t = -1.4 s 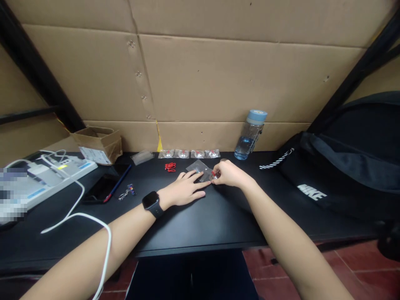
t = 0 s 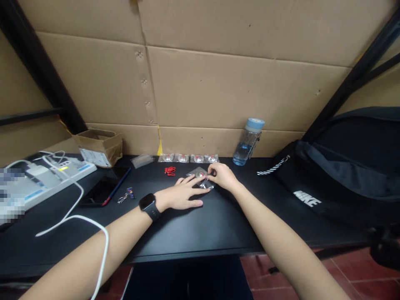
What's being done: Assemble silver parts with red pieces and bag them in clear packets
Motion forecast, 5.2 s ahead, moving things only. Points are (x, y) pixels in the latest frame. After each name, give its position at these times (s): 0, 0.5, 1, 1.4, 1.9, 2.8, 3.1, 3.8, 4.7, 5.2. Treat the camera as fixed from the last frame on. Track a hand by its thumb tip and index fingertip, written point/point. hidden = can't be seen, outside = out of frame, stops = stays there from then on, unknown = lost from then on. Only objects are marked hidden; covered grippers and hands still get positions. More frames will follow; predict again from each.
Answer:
clear plastic packet: (199, 176) (202, 179) (200, 178) (198, 175) (198, 177) (198, 175) (191, 165) (181, 157) (177, 157) (183, 157)
silver and red assembly: (207, 179) (203, 177) (200, 176) (199, 175) (198, 177) (199, 174) (192, 164) (181, 157) (177, 157) (183, 157)
left hand: (202, 205)/(210, 191) (199, 195)/(206, 183) (196, 180)/(197, 177) (192, 179)/(191, 182) (191, 178)/(191, 177) (191, 177)/(192, 167) (185, 168)/(184, 157) (141, 151)/(142, 146) (141, 156)/(145, 154) (149, 166)/(151, 165)
right hand: (208, 177)/(210, 174) (207, 178)/(206, 172) (205, 179)/(204, 174) (207, 178)/(208, 179) (206, 176)/(202, 171) (201, 179)/(201, 170) (195, 168)/(198, 169) (181, 156)/(181, 151) (174, 160)/(175, 155) (205, 158)/(204, 153)

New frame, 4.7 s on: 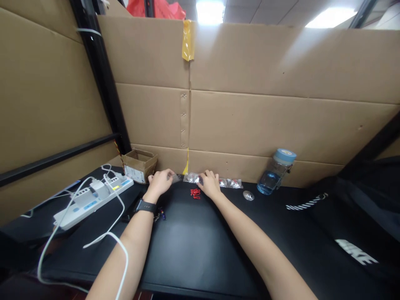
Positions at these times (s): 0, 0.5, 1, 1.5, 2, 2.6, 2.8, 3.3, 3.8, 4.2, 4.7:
round silver disc: hidden hidden (249, 194) (248, 195) (245, 191) (227, 198) (227, 200) (226, 200) stops
small red piece: hidden hidden hidden (196, 195) (210, 194) (220, 199) (222, 200) (224, 203) stops
left hand: (172, 177)/(174, 175) (177, 186)/(178, 185) (191, 188)/(194, 184) (197, 200)/(197, 199) (211, 195)/(210, 195) (221, 199)/(221, 199) (221, 198)/(222, 199) (223, 201)/(223, 202) stops
right hand: (199, 183)/(200, 177) (231, 185)/(229, 179) (248, 198)/(246, 190) (249, 200)/(244, 193) (242, 197)/(242, 186) (230, 208)/(229, 191) (229, 210)/(228, 192) (229, 211)/(228, 193) (227, 210)/(228, 199) (227, 211)/(229, 200) (227, 206)/(225, 205)

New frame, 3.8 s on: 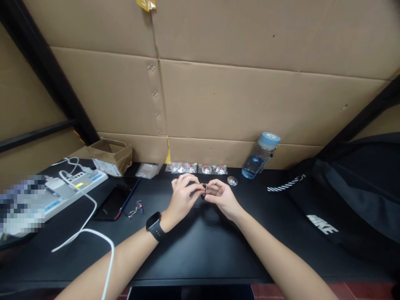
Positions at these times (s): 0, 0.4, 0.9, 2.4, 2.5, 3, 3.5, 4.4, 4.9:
round silver disc: (205, 191) (205, 190) (205, 193) (209, 198) (210, 201) stops
round silver disc: hidden hidden hidden (232, 181) (232, 181) (232, 181) (232, 181) (220, 180) (207, 188)
small red piece: (203, 191) (203, 190) (204, 192) (212, 197) (213, 198) (211, 199) (211, 199) (211, 199) hidden
small red piece: hidden hidden hidden hidden hidden (181, 182) (188, 185) (196, 185) (203, 189)
left hand: (203, 190)/(204, 191) (203, 191)/(203, 192) (204, 191)/(203, 193) (190, 191)/(191, 185) (182, 189)/(182, 183) (180, 184)/(180, 184) (186, 184)/(185, 186) (195, 184)/(195, 186) (201, 188)/(202, 188)
right hand: (206, 200)/(209, 187) (207, 200)/(210, 188) (207, 194)/(206, 194) (214, 196)/(215, 197) (214, 197)/(215, 198) (233, 184)/(233, 175) (232, 184)/(230, 178) (218, 187)/(218, 176) (207, 198)/(208, 183)

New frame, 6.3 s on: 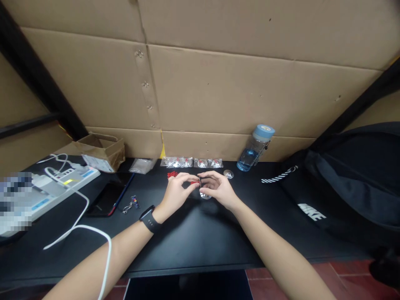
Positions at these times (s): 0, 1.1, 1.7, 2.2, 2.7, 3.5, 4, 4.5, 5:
round silver disc: (200, 182) (201, 180) (198, 182) (200, 183) (202, 186) (199, 186) (214, 182) stops
small red piece: (196, 183) (198, 182) (196, 183) (197, 185) (200, 185) (203, 183) (217, 182) stops
left hand: (198, 184)/(198, 182) (196, 182)/(197, 181) (195, 183)/(197, 183) (197, 184)/(198, 183) (200, 188)/(200, 182) (201, 189)/(203, 182) (208, 197)/(213, 191) (204, 192)/(207, 192) (203, 192)/(204, 193)
right hand: (201, 192)/(202, 177) (202, 192)/(205, 177) (199, 193)/(202, 182) (202, 185)/(199, 184) (204, 185)/(202, 186) (208, 180)/(207, 182) (219, 179)/(219, 181) (214, 183)/(215, 181) (217, 182)/(215, 182)

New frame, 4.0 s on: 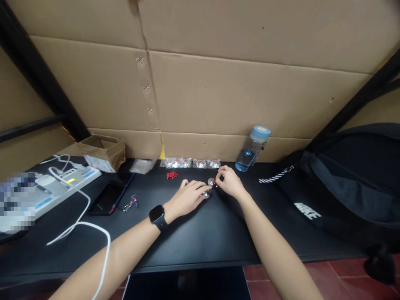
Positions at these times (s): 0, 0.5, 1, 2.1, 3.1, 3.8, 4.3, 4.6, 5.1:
round silver disc: (205, 194) (204, 194) (202, 194) (199, 184) (196, 182) (205, 178) (207, 177) (212, 174) (219, 172)
round silver disc: (212, 182) (212, 183) (213, 184) (208, 175) (198, 181) (208, 178) (210, 177) (214, 173) (221, 171)
small red piece: hidden hidden hidden (198, 185) hidden (202, 180) (204, 178) (209, 174) (214, 173)
small red piece: (215, 182) (214, 180) (215, 180) (213, 172) hidden (211, 179) (213, 178) (217, 174) (224, 172)
clear plastic packet: hidden hidden hidden hidden hidden hidden (142, 164) (154, 155) (193, 183)
small bunch of clear packets: hidden hidden hidden hidden hidden (150, 163) (143, 165) (154, 156) (194, 185)
left hand: (206, 196)/(212, 190) (202, 191)/(205, 192) (201, 191)/(203, 193) (195, 183)/(198, 183) (193, 181)/(194, 181) (156, 162)/(154, 160) (138, 160)/(138, 156) (159, 159)/(161, 157) (192, 183)/(197, 177)
right hand: (218, 179)/(218, 181) (212, 183)/(214, 181) (215, 182)/(214, 182) (211, 174)/(210, 175) (200, 182)/(198, 172) (204, 184)/(204, 173) (206, 181)/(206, 171) (211, 177)/(211, 168) (217, 174)/(217, 166)

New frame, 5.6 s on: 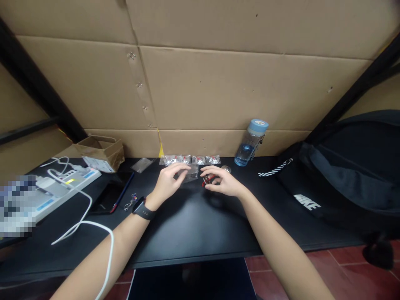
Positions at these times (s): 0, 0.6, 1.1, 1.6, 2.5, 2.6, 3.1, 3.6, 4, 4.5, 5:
round silver disc: (208, 179) (208, 188) (213, 178) (214, 174) (224, 164) (223, 165) (207, 179) (219, 178) (212, 183) (208, 185) (203, 184)
round silver disc: (210, 178) (209, 187) (215, 177) (216, 174) (225, 163) (225, 164) (209, 178) (220, 177) (214, 182) (209, 184) (204, 183)
small red piece: (204, 183) (205, 192) (210, 180) (210, 177) (220, 167) (220, 167) (204, 184) hidden hidden hidden hidden
small red piece: (213, 179) (212, 186) (218, 176) (220, 174) hidden hidden hidden (222, 176) (216, 181) (210, 183) (207, 182)
clear plastic packet: (191, 172) (193, 172) (194, 165) (205, 161) (216, 154) (216, 155) (196, 171) (194, 182) (192, 179) stops
small bunch of clear packets: (191, 175) (189, 189) (194, 198) (194, 198) (143, 160) (145, 162) (142, 164) stops
left hand: (186, 172)/(191, 170) (196, 190)/(192, 169) (196, 188)/(192, 166) (186, 179)/(191, 169) (138, 155)/(142, 149) (142, 158)/(144, 152) (191, 180)/(191, 173) (188, 187)/(195, 187) (197, 200)/(203, 191) stops
right hand: (207, 187)/(201, 177) (209, 196)/(201, 187) (213, 187)/(207, 177) (214, 181)/(209, 169) (225, 170)/(223, 158) (224, 171)/(222, 159) (208, 188)/(203, 176) (218, 184)/(212, 176) (210, 189)/(207, 183) (205, 191)/(207, 186) (205, 188)/(203, 184)

